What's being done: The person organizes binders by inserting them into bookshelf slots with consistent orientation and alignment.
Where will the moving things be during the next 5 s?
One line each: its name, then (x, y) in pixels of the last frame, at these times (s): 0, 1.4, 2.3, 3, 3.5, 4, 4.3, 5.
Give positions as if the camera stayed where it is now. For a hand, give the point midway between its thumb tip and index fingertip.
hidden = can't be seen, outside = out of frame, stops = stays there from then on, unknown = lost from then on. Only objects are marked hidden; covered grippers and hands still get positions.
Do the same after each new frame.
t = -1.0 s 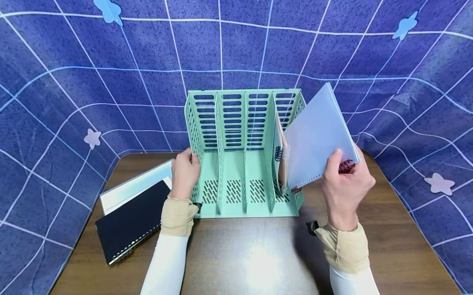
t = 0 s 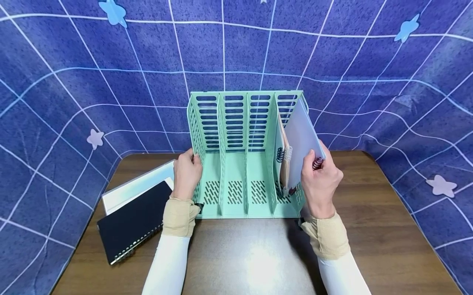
translucent binder with red rings: (301, 144) (292, 138) (289, 138) (290, 142) stops
left hand: (192, 158) (192, 159) (192, 159) (191, 159) (192, 159) (192, 159) (192, 159) (184, 143)
right hand: (310, 144) (293, 140) (289, 141) (320, 140) (304, 149) (290, 159) (291, 168) (292, 169)

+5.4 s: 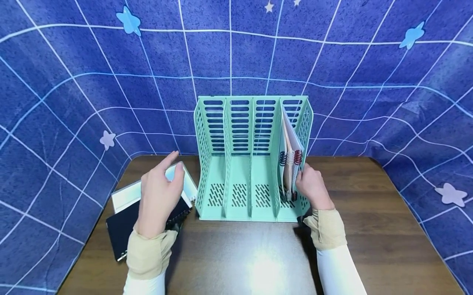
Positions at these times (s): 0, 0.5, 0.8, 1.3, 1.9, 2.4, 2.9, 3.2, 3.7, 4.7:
black spiral notebook: (126, 229) (126, 229) (126, 229) (138, 218) (140, 215) (147, 207) (156, 203) (153, 194) (175, 192) (240, 161)
left hand: (174, 156) (170, 191) (173, 207) (170, 213) (164, 214) (162, 214) (153, 201) (144, 191) (153, 175) (209, 153)

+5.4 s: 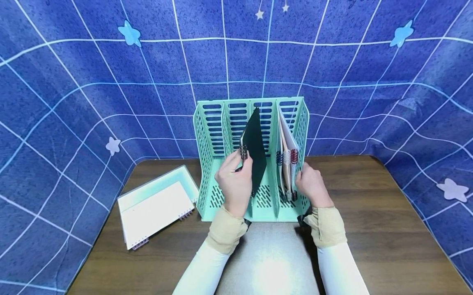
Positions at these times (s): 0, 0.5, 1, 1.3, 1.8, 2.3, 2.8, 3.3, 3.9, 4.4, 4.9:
pale pink binder with purple rings: (156, 214) (156, 214) (156, 214) (156, 214) (156, 214) (156, 214) (156, 214) (156, 214) (156, 214) (156, 204) (157, 201)
left hand: (242, 150) (247, 150) (247, 152) (247, 155) (247, 157) (247, 157) (225, 152) (180, 158) (177, 205) (173, 209) (171, 215)

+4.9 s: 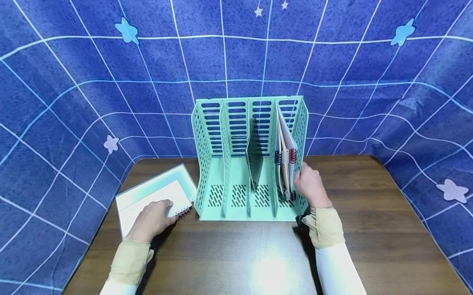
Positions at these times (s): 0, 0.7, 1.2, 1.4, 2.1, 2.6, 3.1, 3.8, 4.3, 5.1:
pale pink binder with purple rings: (152, 202) (161, 197) (164, 194) (161, 187) (165, 184) (171, 165) (193, 157) (232, 156) (251, 156) (262, 154)
left hand: (169, 214) (162, 213) (155, 195) (151, 191) (145, 176) (142, 165) (160, 162) (203, 164) (228, 157) (247, 155)

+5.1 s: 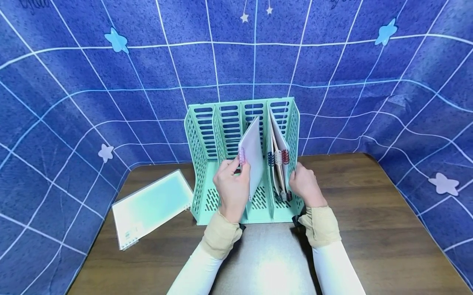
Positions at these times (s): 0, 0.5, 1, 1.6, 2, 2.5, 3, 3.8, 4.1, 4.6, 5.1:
left hand: (239, 158) (242, 162) (243, 168) (242, 171) (241, 170) (240, 169) (241, 170) (183, 159) (166, 168) (182, 198) (180, 198)

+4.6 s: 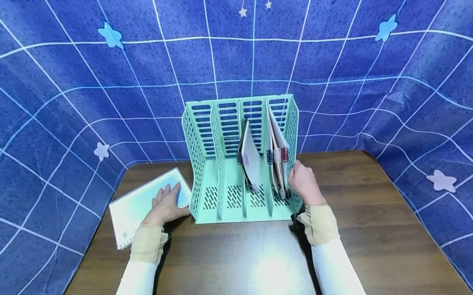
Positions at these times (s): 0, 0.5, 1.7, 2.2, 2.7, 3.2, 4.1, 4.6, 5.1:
light blue "freedom" binder: (146, 206) (147, 204) (159, 211) (154, 207) (159, 189) (152, 175) (151, 173) (150, 167) (171, 173)
left hand: (180, 196) (178, 197) (179, 203) (170, 197) (154, 189) (131, 173) (108, 162) (94, 161) (114, 160)

